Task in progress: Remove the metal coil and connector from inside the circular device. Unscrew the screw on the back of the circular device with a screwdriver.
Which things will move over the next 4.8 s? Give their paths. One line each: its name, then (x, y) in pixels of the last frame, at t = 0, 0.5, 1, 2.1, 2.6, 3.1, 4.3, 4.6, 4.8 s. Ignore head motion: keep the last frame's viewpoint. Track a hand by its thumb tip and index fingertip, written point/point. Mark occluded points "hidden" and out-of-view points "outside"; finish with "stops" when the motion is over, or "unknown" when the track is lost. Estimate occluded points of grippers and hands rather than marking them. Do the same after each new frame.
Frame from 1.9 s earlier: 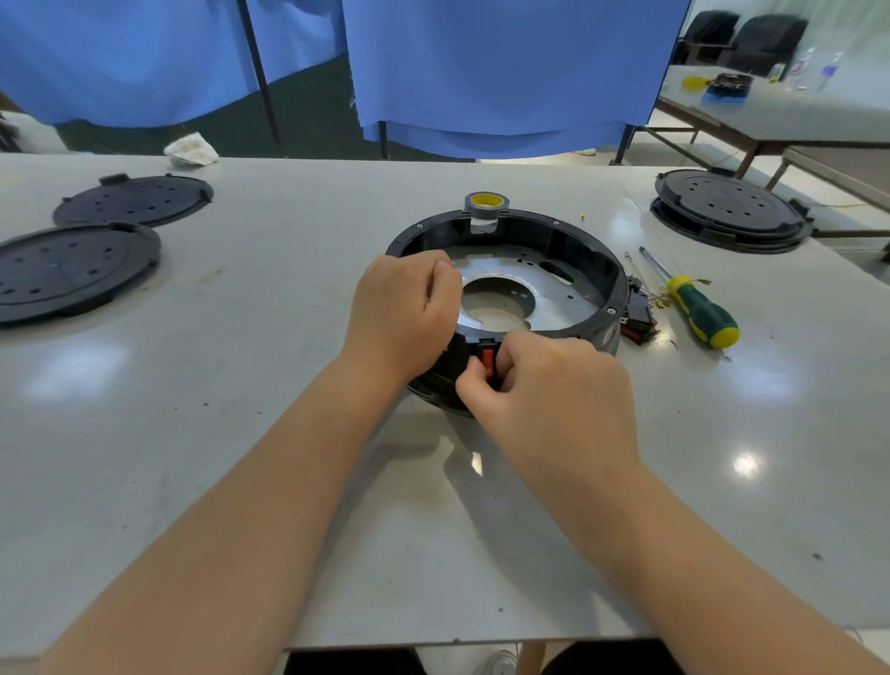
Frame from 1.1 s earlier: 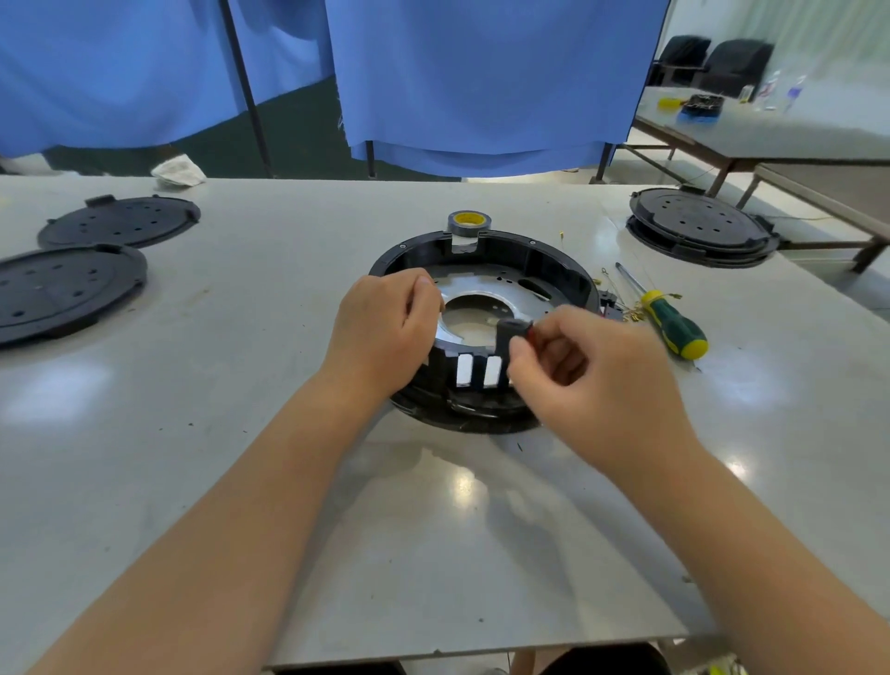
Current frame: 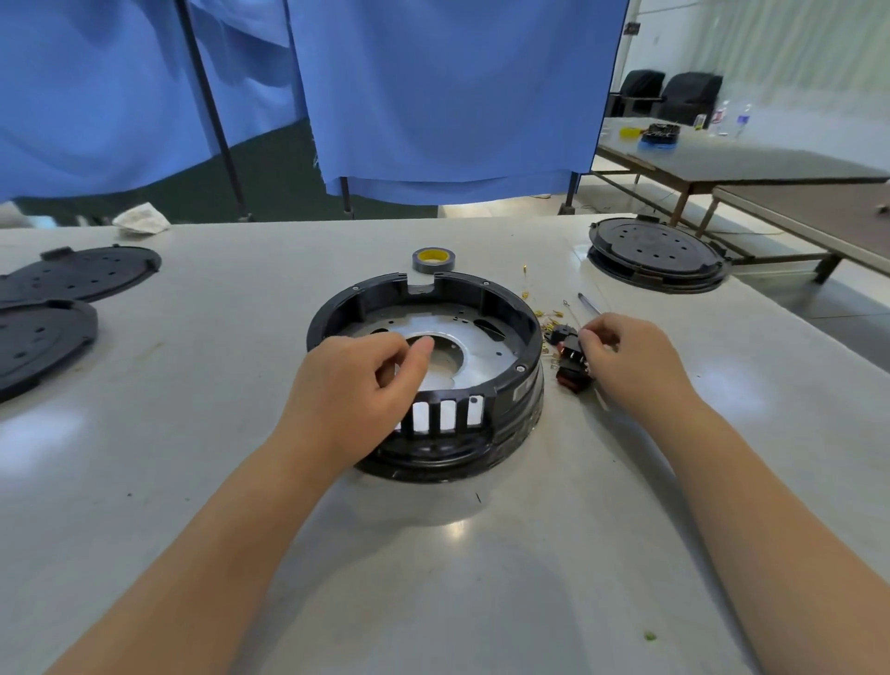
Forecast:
round black device housing with metal plate: (428, 370) (428, 370) (422, 375) (439, 354) (432, 340) (417, 271) (404, 269) (425, 293) (438, 327)
left hand: (423, 338)/(385, 388) (404, 328)/(387, 371) (330, 379)/(356, 332) (357, 340)/(362, 311) (334, 310)/(354, 314) (318, 284)/(343, 272) (298, 269)/(282, 275) (294, 289)/(291, 282) (303, 322)/(308, 316)
right hand: (585, 331)/(577, 340) (542, 296)/(527, 295) (520, 332)/(488, 305) (547, 310)/(536, 260) (529, 291)/(523, 267) (521, 238)/(513, 225) (413, 363)/(430, 268) (528, 238)/(544, 210) (563, 317)/(526, 288)

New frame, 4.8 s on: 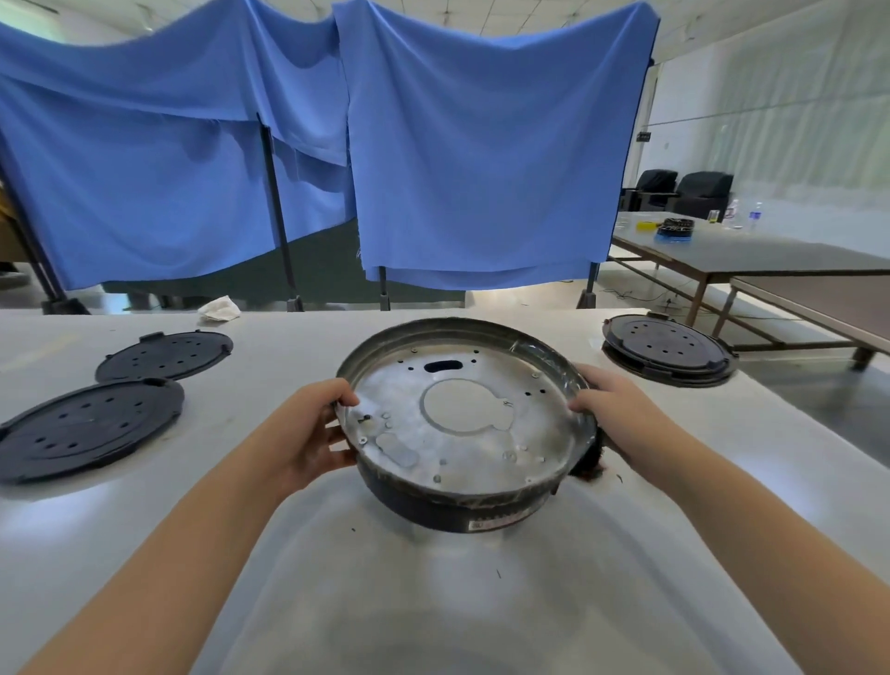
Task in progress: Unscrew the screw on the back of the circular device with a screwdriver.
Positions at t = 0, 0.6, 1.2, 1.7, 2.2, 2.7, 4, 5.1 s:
round black device housing with metal plate: (466, 420) (461, 467) (466, 471) stops
green and yellow screwdriver: (635, 435) (635, 435) (639, 427) (655, 409) (653, 348) (501, 372) (410, 362) (389, 373)
long silver screw: (362, 440) (362, 440) (362, 440) (362, 440) (362, 440) (362, 440) (362, 440) (384, 492)
left hand: (359, 411)/(361, 405) (367, 438)/(360, 443) (374, 434)/(365, 448) (375, 436)/(362, 448) (358, 419)/(343, 399) (389, 402)/(378, 358) (372, 417)/(389, 390) (375, 420)/(394, 401)
right hand: (571, 413)/(540, 386) (567, 437)/(557, 451) (631, 433)/(657, 431) (660, 421)/(670, 399) (658, 360)/(668, 336) (522, 397)/(526, 363) (422, 319)/(441, 283) (392, 309)/(409, 289)

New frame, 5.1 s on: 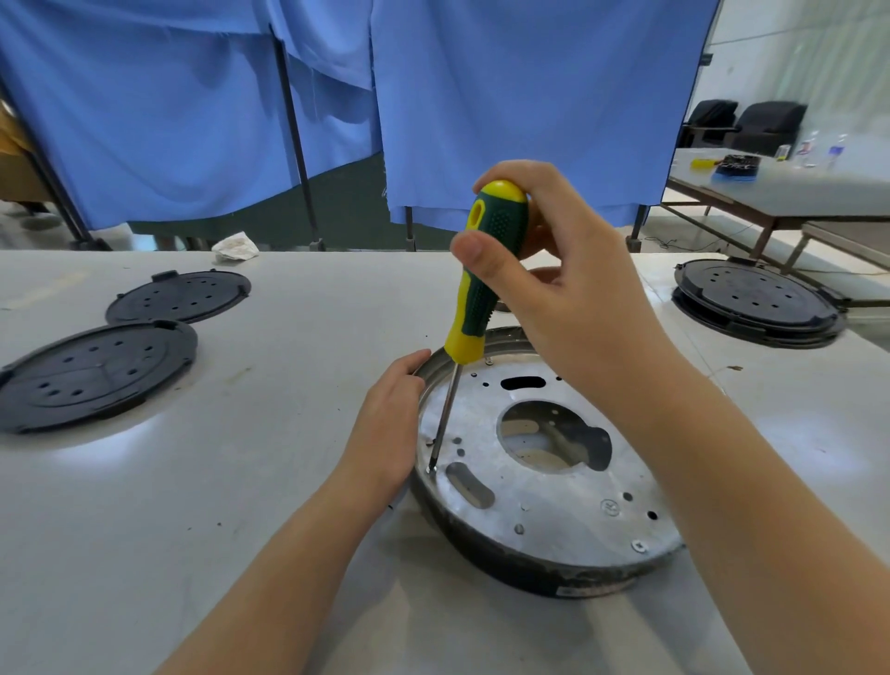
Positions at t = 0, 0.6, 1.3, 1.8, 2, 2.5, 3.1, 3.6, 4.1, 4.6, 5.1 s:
green and yellow screwdriver: (471, 320) (441, 323) (445, 319) (442, 321) (449, 322) (440, 323) (442, 319) (439, 320) (446, 322) stops
left hand: (413, 378)/(435, 355) (410, 380)/(428, 378) (414, 378)/(435, 367) (428, 365)/(459, 360) (444, 379)/(467, 365) (452, 392)/(458, 377) (449, 388)/(461, 366) (453, 394)/(456, 378) (447, 394)/(466, 377) (476, 402)/(453, 381) (464, 403)/(449, 381)
right hand: (454, 226)/(474, 200) (381, 221)/(436, 209) (424, 229)/(423, 148) (442, 249)/(414, 200) (419, 232)/(429, 152) (453, 233)/(426, 173) (427, 239)/(434, 142) (421, 238)/(427, 159) (445, 242)/(441, 157) (401, 260)/(424, 206) (405, 259)/(432, 151)

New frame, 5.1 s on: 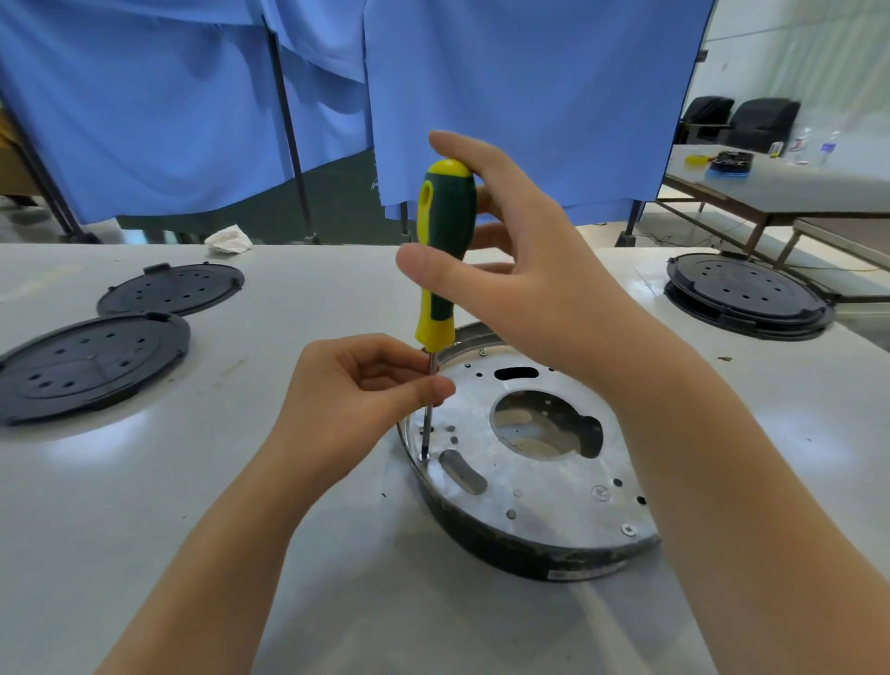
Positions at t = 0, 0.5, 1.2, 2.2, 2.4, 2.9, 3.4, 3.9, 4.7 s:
green and yellow screwdriver: (437, 312) (433, 308) (443, 310) (441, 308) (450, 308) (439, 307) (444, 308) (452, 309) (424, 271)
left hand: (456, 390)/(441, 368) (438, 372)/(451, 357) (448, 376)/(462, 365) (463, 376)/(442, 360) (442, 370)/(460, 357) (458, 375)/(449, 362) (463, 382)/(444, 368) (450, 380)/(454, 364) (411, 342)/(436, 340)
right hand: (397, 244)/(424, 138) (431, 248)/(434, 150) (419, 270)/(427, 165) (382, 293)/(417, 257) (425, 298)/(437, 229) (393, 297)/(429, 265) (387, 295)/(417, 246) (414, 303)/(427, 243) (431, 253)/(465, 156)

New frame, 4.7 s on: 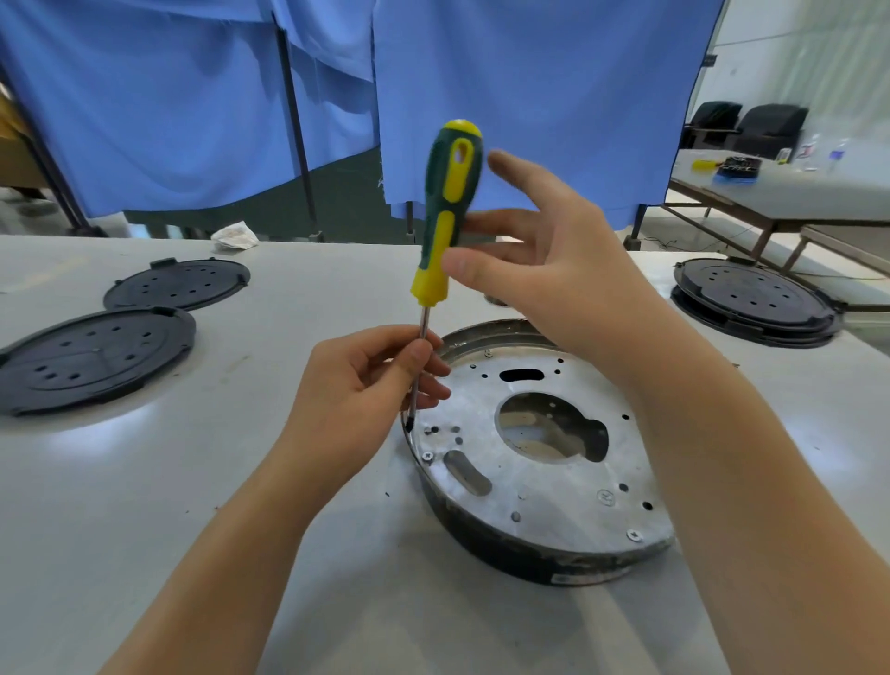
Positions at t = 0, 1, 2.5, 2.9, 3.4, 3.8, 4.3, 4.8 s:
green and yellow screwdriver: (434, 270) (398, 284) (493, 278) (518, 286) (578, 309) (652, 330) (652, 340) (636, 348)
long silver screw: (427, 458) hidden (717, 401) (706, 432) hidden hidden hidden hidden
left hand: (419, 342)/(444, 340) (393, 341)/(419, 346) (479, 331)/(512, 327) (511, 338)/(539, 334) (572, 382)/(595, 364) (641, 462)/(632, 426) (594, 563)/(587, 417) (565, 563)/(575, 418)
right hand: (442, 253)/(477, 156) (425, 451)/(438, 448) (716, 383)/(712, 384) (698, 403)/(701, 410) (620, 322)/(610, 285) (663, 298)/(619, 297) (665, 295)/(616, 304) (650, 310)/(597, 317)

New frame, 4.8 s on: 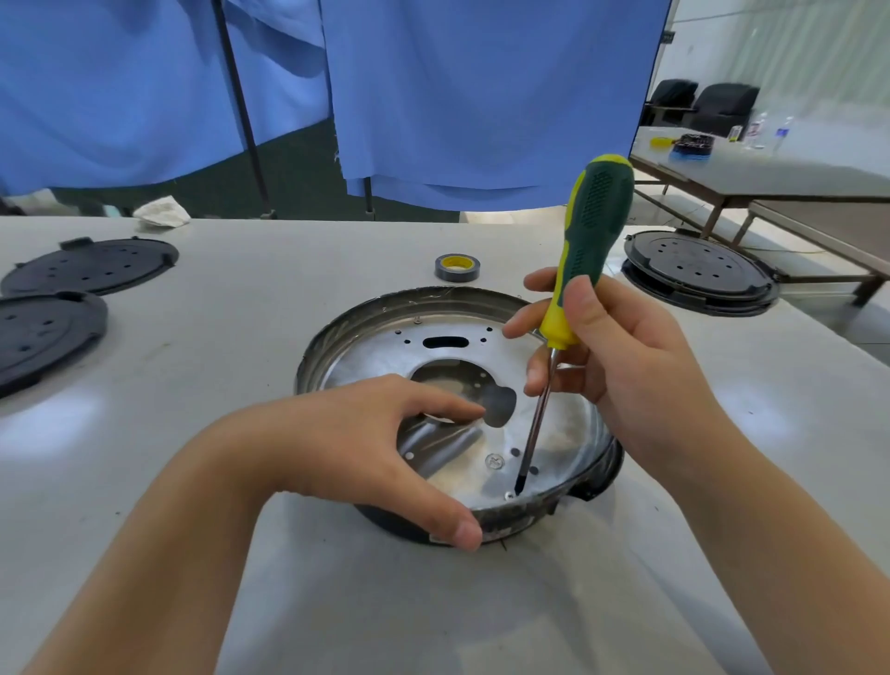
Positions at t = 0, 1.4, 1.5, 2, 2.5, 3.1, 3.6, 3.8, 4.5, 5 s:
green and yellow screwdriver: (563, 317) (545, 322) (550, 321) (550, 321) (541, 319) (547, 320) (544, 315) (549, 317) stops
left hand: (482, 553)/(507, 395) (486, 544)/(509, 404) (488, 544)/(513, 414) (526, 405)/(555, 389) (521, 400)/(550, 402) (541, 419)/(541, 412) (523, 406)/(553, 418) (526, 405)/(554, 419) (552, 427)/(533, 431) (545, 422)/(559, 420)
right hand: (575, 275)/(524, 284) (545, 339)/(515, 292) (558, 330)/(510, 285) (559, 316)/(519, 274) (535, 153)/(552, 175) (601, 175)/(534, 144) (554, 133)/(521, 165) (528, 155)/(552, 188) (607, 146)/(529, 144) (590, 176)/(539, 144)

